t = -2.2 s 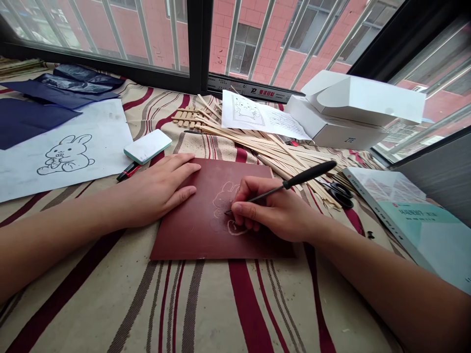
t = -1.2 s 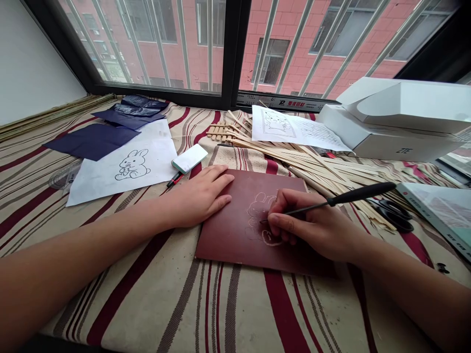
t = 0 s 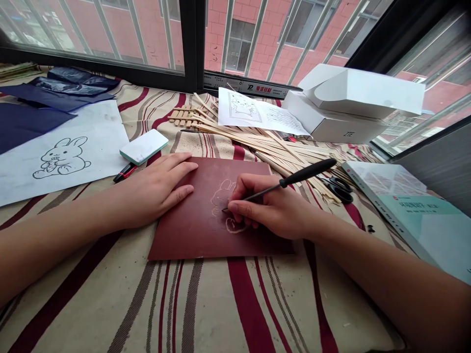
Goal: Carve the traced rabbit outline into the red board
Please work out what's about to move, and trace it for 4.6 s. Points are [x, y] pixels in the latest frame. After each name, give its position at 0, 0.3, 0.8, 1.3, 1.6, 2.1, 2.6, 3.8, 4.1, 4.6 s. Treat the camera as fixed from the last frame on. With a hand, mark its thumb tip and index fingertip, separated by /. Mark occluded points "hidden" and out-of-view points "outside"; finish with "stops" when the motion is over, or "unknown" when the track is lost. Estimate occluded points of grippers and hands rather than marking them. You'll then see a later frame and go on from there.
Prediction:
right hand: [226, 208]/[237, 208] [226, 206]/[237, 208] [227, 206]/[237, 208] [227, 207]/[238, 209] [228, 206]/[238, 209] [228, 208]/[237, 210] [229, 205]/[241, 208] [225, 215]/[239, 213] stops

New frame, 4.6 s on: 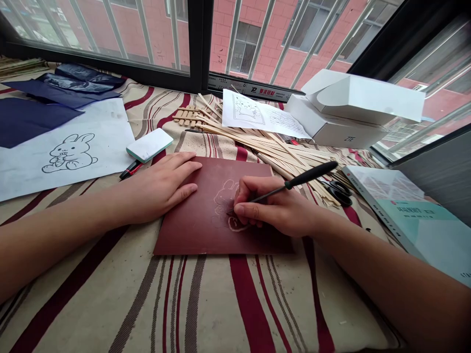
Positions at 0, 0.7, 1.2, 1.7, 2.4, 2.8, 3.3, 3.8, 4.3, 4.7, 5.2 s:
right hand: [227, 216]/[245, 213] [233, 213]/[249, 213] [237, 213]/[253, 212] [234, 216]/[251, 209] [228, 218]/[245, 211] [230, 219]/[249, 212] [236, 218]/[253, 210] [228, 215]/[245, 207] [226, 215]/[243, 211] [230, 217]/[247, 212] [235, 215]/[252, 212]

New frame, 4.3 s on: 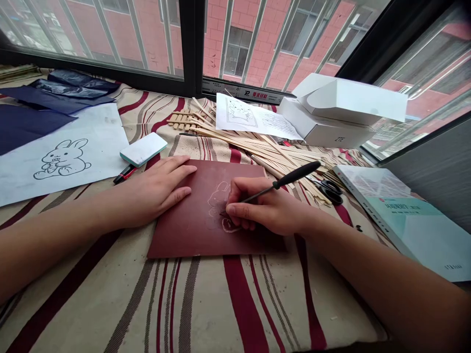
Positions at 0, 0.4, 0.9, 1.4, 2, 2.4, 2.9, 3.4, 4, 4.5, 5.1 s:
right hand: [219, 217]/[236, 212] [222, 218]/[240, 213] [228, 216]/[244, 213] [229, 217]/[247, 210] [218, 214]/[235, 209] [220, 217]/[237, 211] [221, 209]/[240, 205] [219, 221]/[235, 212] [225, 212]/[235, 212] [222, 217]/[235, 214] [225, 207]/[235, 209]

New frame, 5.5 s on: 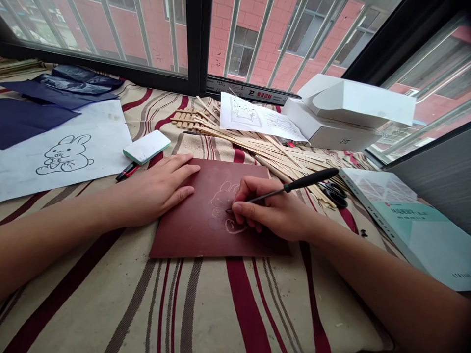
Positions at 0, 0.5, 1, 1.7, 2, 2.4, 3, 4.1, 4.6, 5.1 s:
black-handled carving tool: [285, 189] [307, 174] [279, 190] stops
wooden-handled carving knife: [269, 165] hidden hidden [316, 151] [243, 160] [238, 167] [230, 164] [232, 173] [197, 186] [203, 181]
left hand: [200, 188]/[199, 171] [207, 231]/[227, 198] [203, 232]/[225, 196] [202, 200]/[208, 171] [200, 202]/[206, 170] [199, 200]/[207, 171] stops
right hand: [229, 209]/[240, 210] [258, 171]/[263, 171] [285, 167]/[278, 159] [327, 98]/[321, 121] [233, 84]/[241, 147] [208, 110]/[235, 157] [213, 131]/[216, 153] [201, 135]/[238, 180] [141, 168]/[197, 195] [159, 154]/[203, 187]

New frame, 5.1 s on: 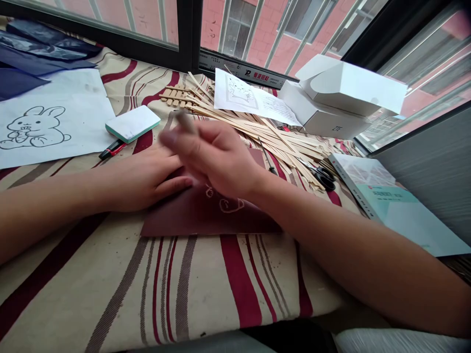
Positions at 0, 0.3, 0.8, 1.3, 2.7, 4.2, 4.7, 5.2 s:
red carving board: [211, 194] [211, 194] [211, 194] [211, 194] [214, 187] [209, 179] [209, 185] [209, 190]
wooden-handled carving knife: [197, 147] [210, 142] [229, 139] [236, 138] [269, 180] [257, 157] [275, 95] [221, 128]
left hand: [196, 178]/[200, 165] [194, 177]/[198, 168] [193, 179]/[201, 154] [194, 176]/[200, 153] [191, 161]/[193, 144] [200, 149]/[202, 130] [195, 151]/[190, 139] [196, 150]/[192, 148]
right hand: [145, 113]/[197, 161] [169, 112]/[210, 149] [208, 74]/[225, 132] [213, 84]/[224, 132] [277, 186]/[267, 179] [259, 165]/[263, 168] [283, 91]/[281, 94] [198, 102]/[203, 102]

